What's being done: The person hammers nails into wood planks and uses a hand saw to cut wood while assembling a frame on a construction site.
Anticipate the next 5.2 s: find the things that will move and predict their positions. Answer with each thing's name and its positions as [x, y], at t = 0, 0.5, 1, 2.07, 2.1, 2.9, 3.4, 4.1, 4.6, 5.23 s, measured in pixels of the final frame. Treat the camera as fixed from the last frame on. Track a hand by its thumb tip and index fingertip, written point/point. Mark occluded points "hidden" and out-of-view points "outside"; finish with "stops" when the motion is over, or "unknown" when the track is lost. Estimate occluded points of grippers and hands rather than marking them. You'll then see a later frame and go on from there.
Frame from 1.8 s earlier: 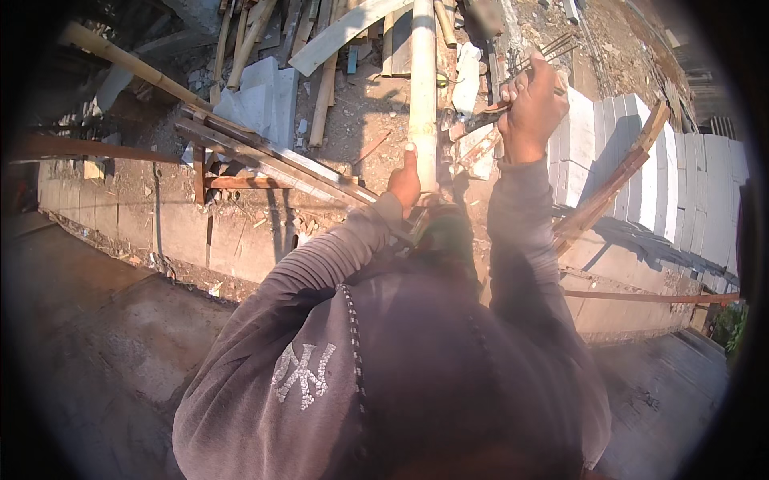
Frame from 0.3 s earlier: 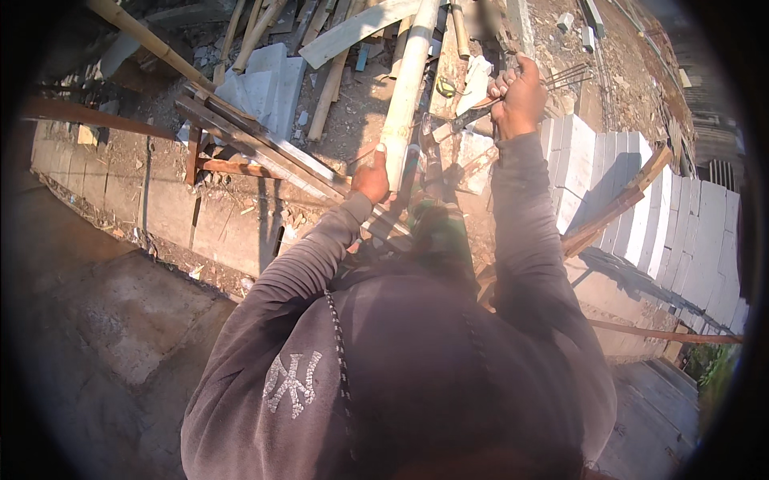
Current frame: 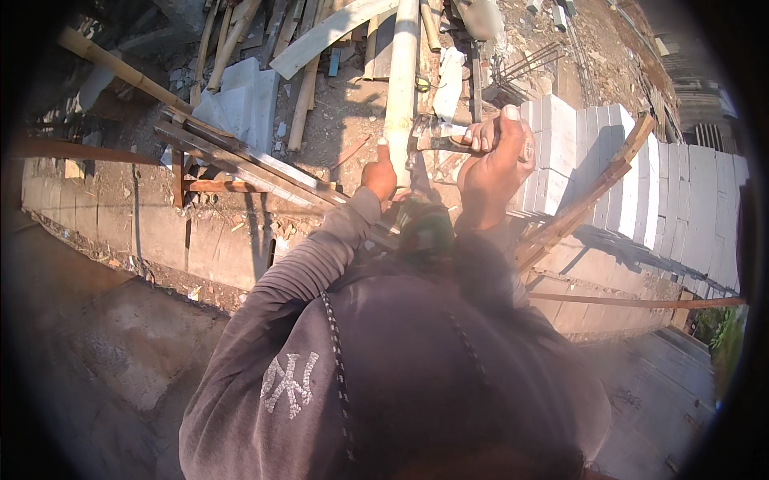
claw hammer: [454, 142] [473, 146] [473, 116] [493, 211] [504, 186] [521, 164] [449, 191] [282, 127] hidden hidden
long pale bamboo pole: [402, 74] [408, 83] [398, 77] [395, 57] [395, 48] [353, 49] [346, 31] stops
metal nail: hidden hidden hidden hidden hidden hidden [396, 175] [164, 315] [132, 320] [102, 291]
left hand: [378, 142]/[394, 170] [388, 153]/[401, 176] [378, 150]/[390, 169] [375, 128]/[392, 146] [375, 127]/[391, 143] [340, 111]/[313, 121] [392, 179]/[398, 171] [164, 319]/[159, 309] [130, 335]/[130, 329] [104, 301]/[107, 296]
right hand: [513, 97]/[504, 116] [531, 108]/[521, 125] [523, 48]/[523, 67] [609, 201]/[578, 230] [628, 176]/[599, 210] [619, 163]/[598, 193] [532, 154]/[521, 191] [328, 57]/[313, 82] [317, 161]/[335, 168] [208, 183]/[217, 182]

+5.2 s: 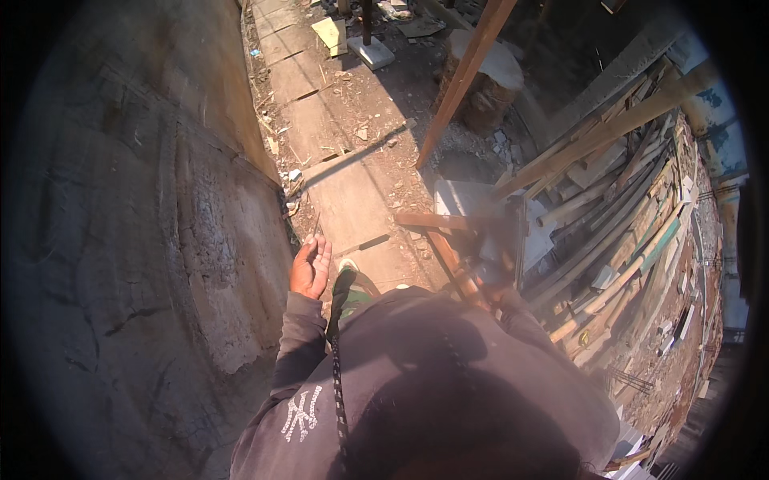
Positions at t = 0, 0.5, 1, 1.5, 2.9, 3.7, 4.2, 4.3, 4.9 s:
claw hammer: hidden hidden hidden hidden [475, 53] [476, 60] [469, 64] [466, 67] [359, 147]
metal nail: [316, 226] [299, 111] [363, 61] hidden [474, 51] [474, 52] [475, 53] [474, 53] hidden
left hand: [311, 242]/[311, 235] [290, 117]/[293, 117] [354, 60]/[357, 66] [436, 43]/[435, 45] [466, 47]/[466, 48] [465, 48]/[466, 49] [465, 49]/[465, 49] [465, 49]/[465, 50] [443, 60]/[445, 62]
right hand: [479, 287]/[483, 294] [428, 240]/[436, 249] [409, 166]/[409, 177] [433, 72]/[433, 79] [459, 50]/[458, 58] [461, 58]/[459, 69] [456, 61]/[452, 72] [451, 63]/[446, 74] [342, 144]/[339, 152]

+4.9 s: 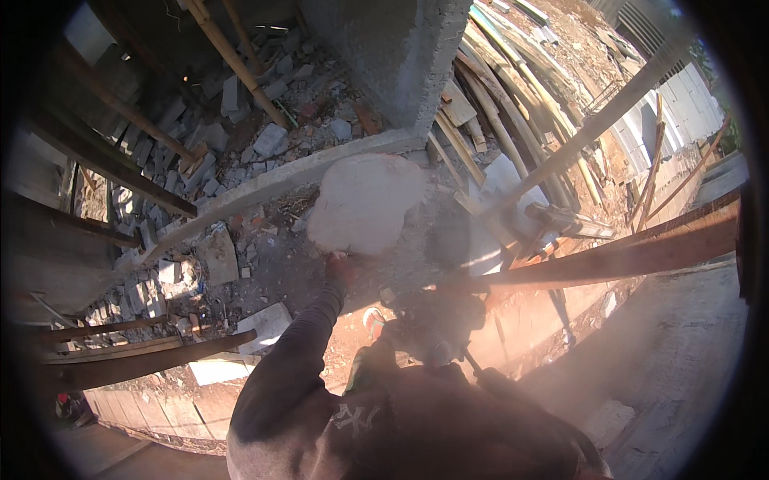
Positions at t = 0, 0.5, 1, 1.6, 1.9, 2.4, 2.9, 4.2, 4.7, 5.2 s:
claw hammer: [472, 362] [497, 397] [549, 365] [594, 329] [611, 314] [620, 200] [595, 191] [618, 233] [610, 216] [639, 226]
short brown wood plank: hidden hidden [605, 160] [605, 160] [605, 160] [605, 160] [600, 163] [616, 216] [613, 210] [641, 218]
left hand: [351, 261]/[349, 257] [450, 326]/[447, 328] [533, 309]/[529, 312] [560, 261]/[558, 265] [532, 246]/[528, 247] [565, 319]/[560, 323] [601, 315]/[599, 324] [550, 230]/[542, 246] [572, 257]/[564, 268] [597, 245]/[590, 251]
right hand: [477, 379]/[480, 380] [493, 413]/[489, 419] [537, 412]/[533, 413] [587, 363]/[581, 366] [610, 324]/[606, 328] [618, 207]/[618, 211] [597, 177]/[602, 182] [616, 239]/[614, 242] [609, 219]/[609, 224] [641, 229]/[637, 234]

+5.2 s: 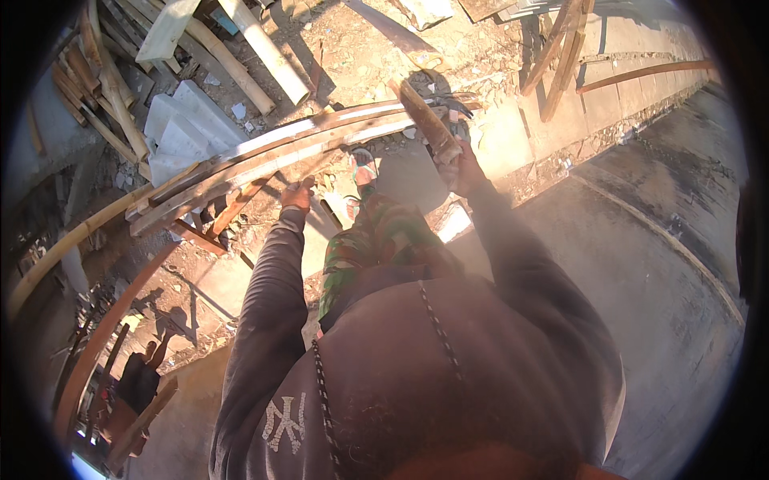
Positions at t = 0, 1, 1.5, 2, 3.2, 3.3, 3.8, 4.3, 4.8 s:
claw hammer: [454, 130] [552, 96] [567, 93] [575, 118] [576, 131] [604, 120] [692, 150] [597, 122] [573, 109]
short brown wood plank: [429, 122] [494, 144] [516, 176] [504, 183] [495, 188] [492, 191] [495, 191] [503, 189] [506, 192]
left hand: [312, 180]/[309, 187] [457, 104]/[467, 81] [506, 126]/[487, 112] [518, 141]/[480, 134] [504, 156]/[477, 151] [502, 158]/[474, 154] [506, 155]/[475, 147] [502, 158]/[482, 152] [506, 160]/[486, 153]
right hand: [457, 137]/[440, 150] [554, 135]/[551, 142] [596, 134]/[583, 118] [603, 147]/[592, 127] [602, 150]/[599, 139] [617, 156]/[609, 145] [653, 194]/[639, 170] [602, 149]/[593, 135] [597, 138]/[592, 128]

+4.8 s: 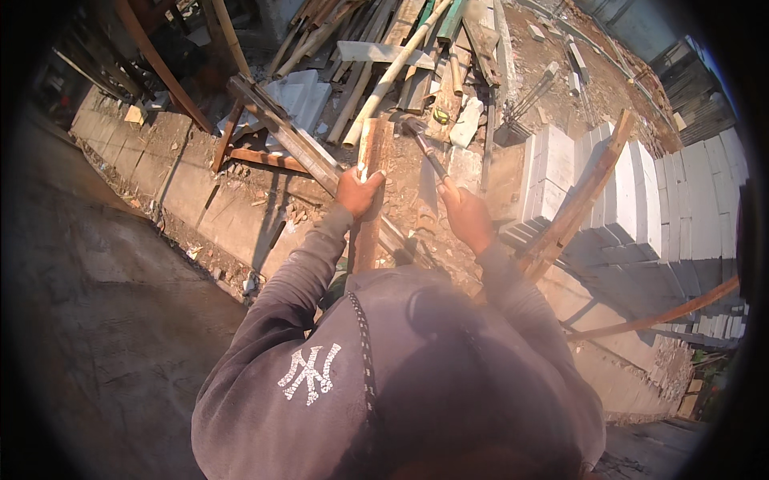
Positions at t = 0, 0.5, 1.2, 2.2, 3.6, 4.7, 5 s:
claw hammer: [433, 158] [454, 150] [443, 159] [497, 215] hidden [477, 193] [466, 193]
short brown wood plank: [369, 196] [371, 191] [374, 197] [381, 203] [372, 277] [379, 289] [388, 285]
left hand: [382, 174]/[379, 174] [383, 179]/[381, 177] [381, 176]/[380, 173] [379, 188]/[378, 186] [368, 277]/[364, 252] [362, 276]/[350, 287] [380, 274]/[373, 283]
right hand: [445, 193]/[453, 203] [452, 194]/[458, 203] [450, 196]/[457, 200] [456, 215]/[455, 209] [466, 287]/[464, 293] [475, 204]/[480, 204] [463, 200]/[471, 194]

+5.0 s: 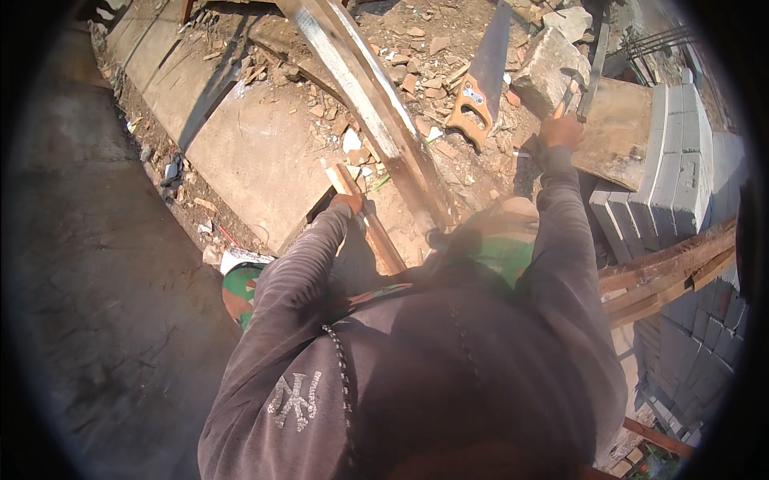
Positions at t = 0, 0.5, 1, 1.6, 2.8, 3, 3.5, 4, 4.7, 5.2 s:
claw hammer: [562, 106] [559, 126] [559, 126] [559, 126] [559, 126] [559, 126] [559, 126] [559, 126] [559, 126] hidden
short brown wood plank: [365, 218] [323, 269] stops
long white-stained wooden beam: [342, 78] [346, 64] [316, 31] [299, 64] [258, 75] [248, 73] [238, 98] [215, 127] [182, 160] [153, 150]
long white-edged wooden beam: [373, 72] [381, 71] [344, 20] [331, 47] [290, 57] [292, 52] [280, 68] [238, 83] [257, 72] [224, 52]
left hand: [362, 194]/[348, 205] [381, 137]/[344, 142] [395, 122]/[374, 134] [352, 141]/[345, 143] [295, 165]/[299, 163] [290, 168]/[296, 165] [280, 185]/[281, 177] [258, 197]/[265, 188] [227, 225]/[245, 216] [233, 240]/[241, 238]
right hand: [551, 116]/[567, 114] [420, 122]/[425, 120] [406, 131]/[412, 123] [381, 138]/[385, 127] [319, 116]/[303, 130] [330, 91]/[307, 119] [289, 133]/[290, 137] [258, 150]/[264, 148] [288, 133]/[301, 125] [299, 133]/[305, 117]

